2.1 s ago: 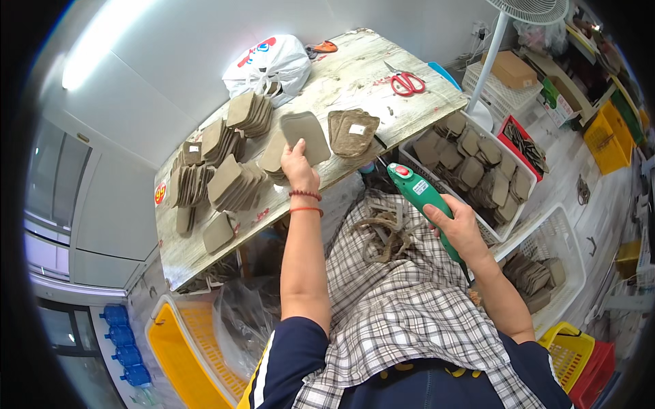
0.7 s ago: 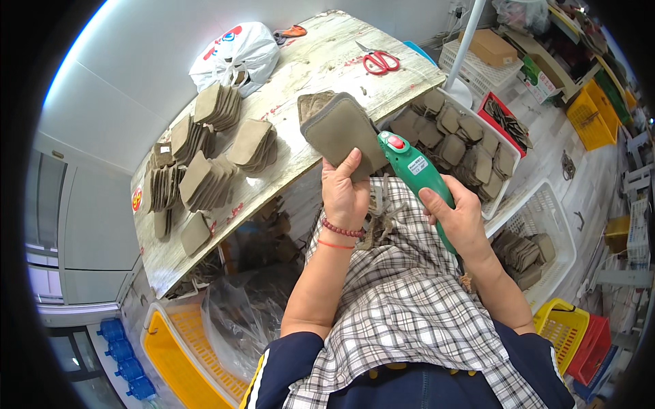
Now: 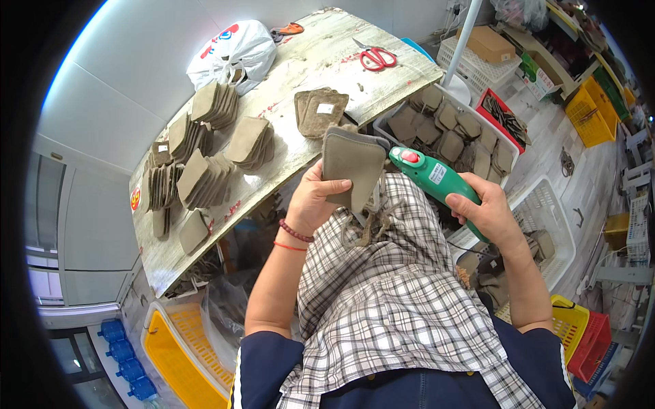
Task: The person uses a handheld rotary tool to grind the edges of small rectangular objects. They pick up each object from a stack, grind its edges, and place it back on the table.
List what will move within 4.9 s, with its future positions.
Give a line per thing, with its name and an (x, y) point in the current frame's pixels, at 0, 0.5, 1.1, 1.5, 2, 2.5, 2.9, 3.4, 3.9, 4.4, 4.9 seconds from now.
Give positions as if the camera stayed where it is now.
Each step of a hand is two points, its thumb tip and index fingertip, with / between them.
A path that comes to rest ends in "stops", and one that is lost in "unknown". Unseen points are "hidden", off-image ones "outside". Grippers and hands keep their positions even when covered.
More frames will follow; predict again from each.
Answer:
green handheld electric cutter: (438, 180) (423, 191) (420, 198) (417, 206) (402, 204) (411, 187) (377, 177) (382, 161) (427, 169) (422, 167) (405, 162)
olive fabric pad: (353, 167) (361, 192) (332, 193) (341, 205) (352, 223) (254, 141) (275, 138) (307, 141) (236, 139) stops
olive fabric pad: (324, 112) (324, 112) (324, 112) (324, 112) (324, 112) (324, 112) (324, 112) (324, 112) (324, 112) (321, 98) (283, 95)
left hand: (350, 183)/(350, 153) (354, 204)/(360, 175) (324, 181)/(320, 171) (332, 195)/(331, 181) (347, 214)/(345, 157) (256, 151)/(250, 138) (295, 143)/(274, 134) (328, 150)/(312, 135) (273, 112)/(263, 107) (317, 119)/(313, 107) (308, 118)/(298, 109)
right hand: (447, 198)/(445, 186) (431, 212)/(436, 192) (433, 211)/(432, 210) (429, 219)/(428, 216) (414, 217)/(415, 217) (420, 197)/(419, 201) (383, 192)/(384, 189) (386, 176)/(390, 180) (434, 181)/(432, 187) (428, 178)/(425, 184) (410, 177)/(410, 180)

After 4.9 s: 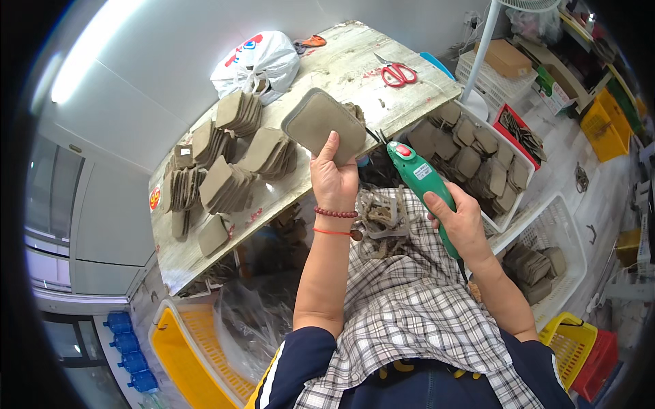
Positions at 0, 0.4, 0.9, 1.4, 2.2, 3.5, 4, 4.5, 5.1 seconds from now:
green handheld electric cutter: (423, 179) (428, 182) (433, 174) (450, 194) (434, 205) (411, 209) (444, 202) (433, 190) (421, 182)
olive fabric pad: (323, 126) (349, 132) (375, 151) (375, 178) (369, 208) (346, 212) (261, 145) stops
olive fabric pad: hidden hidden (339, 125) (339, 125) (339, 125) (339, 125) (339, 125) (305, 118) (344, 123)
left hand: (332, 133)/(322, 123) (355, 140)/(348, 130) (380, 165)/(378, 151) (368, 191)/(372, 171) (358, 212)/(361, 194) (342, 196)/(343, 188) (301, 125)/(295, 120) (305, 129)/(307, 123) (345, 137)/(341, 126)
right hand: (427, 194)/(427, 196) (432, 197)/(432, 200) (440, 191)/(437, 194) (459, 211)/(457, 202) (444, 216)/(443, 219) (424, 220)/(419, 220) (453, 213)/(450, 218) (440, 204)/(439, 207) (427, 199)/(427, 196)

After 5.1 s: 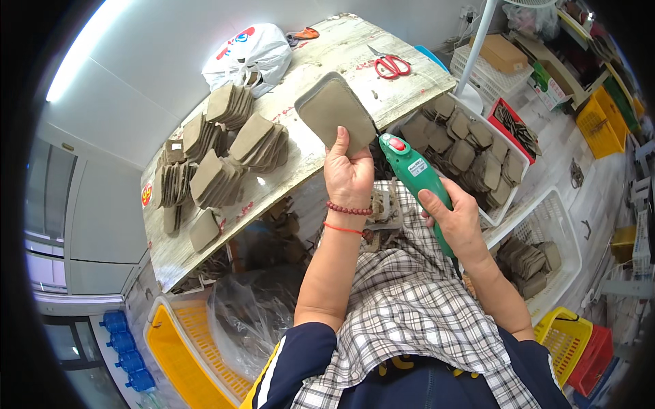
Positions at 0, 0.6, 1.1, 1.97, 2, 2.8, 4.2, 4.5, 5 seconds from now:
green handheld electric cutter: (416, 174) (428, 160) (446, 185) (441, 199) (440, 200) (416, 212) (429, 189) (415, 179) (422, 178)
olive fabric pad: (336, 113) (369, 141) (366, 160) (361, 193) (355, 193) (361, 221) (249, 131) stops
olive fabric pad: (339, 118) (339, 118) (339, 118) (339, 118) (339, 118) (339, 118) (338, 113) (313, 113) (341, 121)
left hand: (337, 128)/(334, 117) (372, 158)/(366, 142) (355, 173)/(356, 155) (349, 188)/(348, 174) (346, 184)/(344, 172) (360, 208)/(361, 197) (327, 127)/(327, 113) (318, 125)/(308, 116) (345, 133)/(341, 121)
right hand: (421, 192)/(421, 188) (433, 179)/(431, 178) (456, 203)/(456, 195) (451, 212)/(448, 213) (451, 213)/(449, 214) (428, 227)/(428, 223) (437, 200)/(434, 204) (420, 194)/(420, 191) (426, 195)/(425, 190)

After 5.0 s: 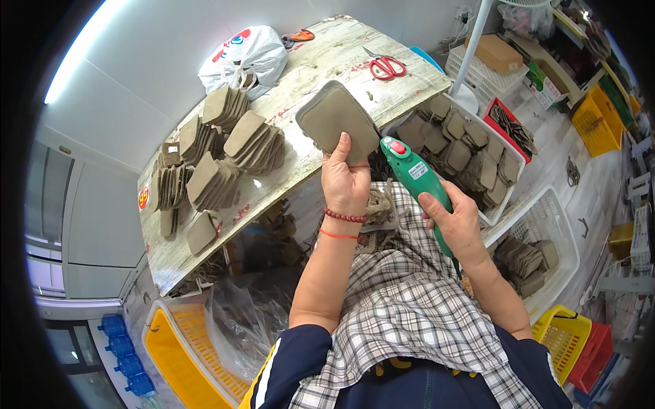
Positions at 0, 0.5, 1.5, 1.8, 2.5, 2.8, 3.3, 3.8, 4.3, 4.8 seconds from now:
green handheld electric cutter: (418, 178) (426, 164) (426, 193) (427, 194) (418, 212) (409, 209) (412, 211) (396, 201) (430, 193) (430, 197)
olive fabric pad: (337, 123) (369, 146) (369, 189) (365, 201) (353, 210) (360, 223) (327, 201) (339, 205) (246, 133) (246, 133)
left hand: (341, 134)/(337, 123) (372, 162)/(368, 146) (363, 198)/(366, 172) (354, 204)/(358, 180) (347, 196)/(348, 184) (360, 210)/(360, 196) (320, 181)/(316, 174) (336, 186)/(332, 177) (233, 122)/(221, 111) (346, 140)/(334, 122)
right hand: (422, 196)/(421, 190) (432, 181)/(430, 184) (435, 212)/(438, 198) (437, 209)/(435, 207) (427, 225)/(426, 221) (420, 224)/(419, 220) (422, 225)/(421, 221) (408, 216)/(408, 213) (437, 206)/(437, 209) (436, 207)/(435, 211)

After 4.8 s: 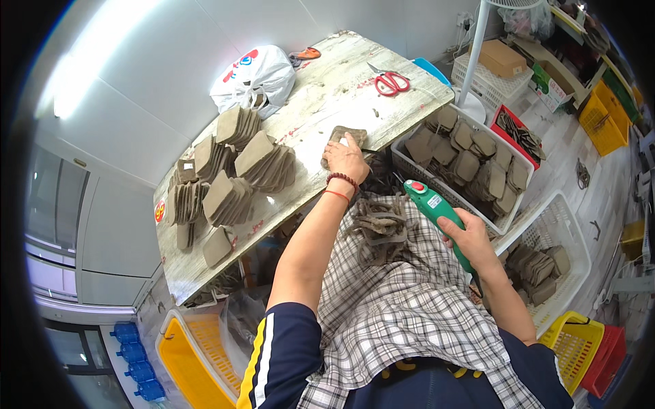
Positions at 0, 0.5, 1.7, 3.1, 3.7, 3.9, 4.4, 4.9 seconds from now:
green handheld electric cutter: (435, 210) (420, 200) (443, 194) (429, 221) (418, 227) (413, 227) (411, 215) (417, 199)
olive fabric pad: (345, 144) (328, 155) (371, 187) (346, 218) (360, 235) (361, 240) (293, 187) (256, 152)
left hand: (355, 156)/(343, 139) (333, 158)/(324, 150) (374, 192)/(375, 174) (340, 206)/(340, 196) (356, 224)/(359, 210) (361, 232)/(367, 202) (282, 178)/(283, 161) (283, 175)/(261, 146)
right hand: (440, 219)/(441, 223) (423, 216)/(425, 212) (451, 211)/(448, 205) (439, 233)/(438, 234) (429, 241)/(430, 235) (424, 241)/(423, 236) (418, 225)/(419, 227) (423, 208)/(424, 211)

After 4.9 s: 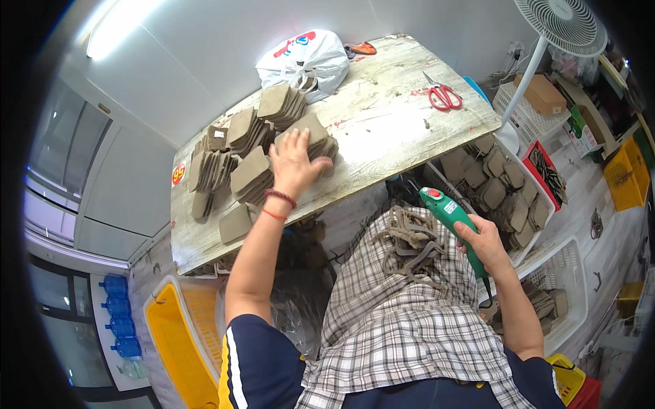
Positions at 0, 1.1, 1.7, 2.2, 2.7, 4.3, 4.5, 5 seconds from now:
green handheld electric cutter: (450, 215) (390, 101) (385, 104) stops
stack of olive fabric pads: hidden (510, 287) (510, 287) (506, 284) (523, 288) (308, 139) (305, 126) hidden
left hand: (322, 163)/(306, 130) (336, 109)/(330, 81) (462, 208)/(470, 191) (470, 209)/(473, 193) (491, 211)/(498, 200) (296, 132)/(299, 131) (289, 119)/(282, 112) (287, 145)/(284, 140)
right hand: (457, 224)/(455, 228) (411, 124)/(423, 101) (505, 290)/(496, 301) (494, 285)/(484, 295) (500, 293)/(504, 303) (508, 305)/(502, 307) (508, 289)/(497, 297) (515, 277)/(501, 285)

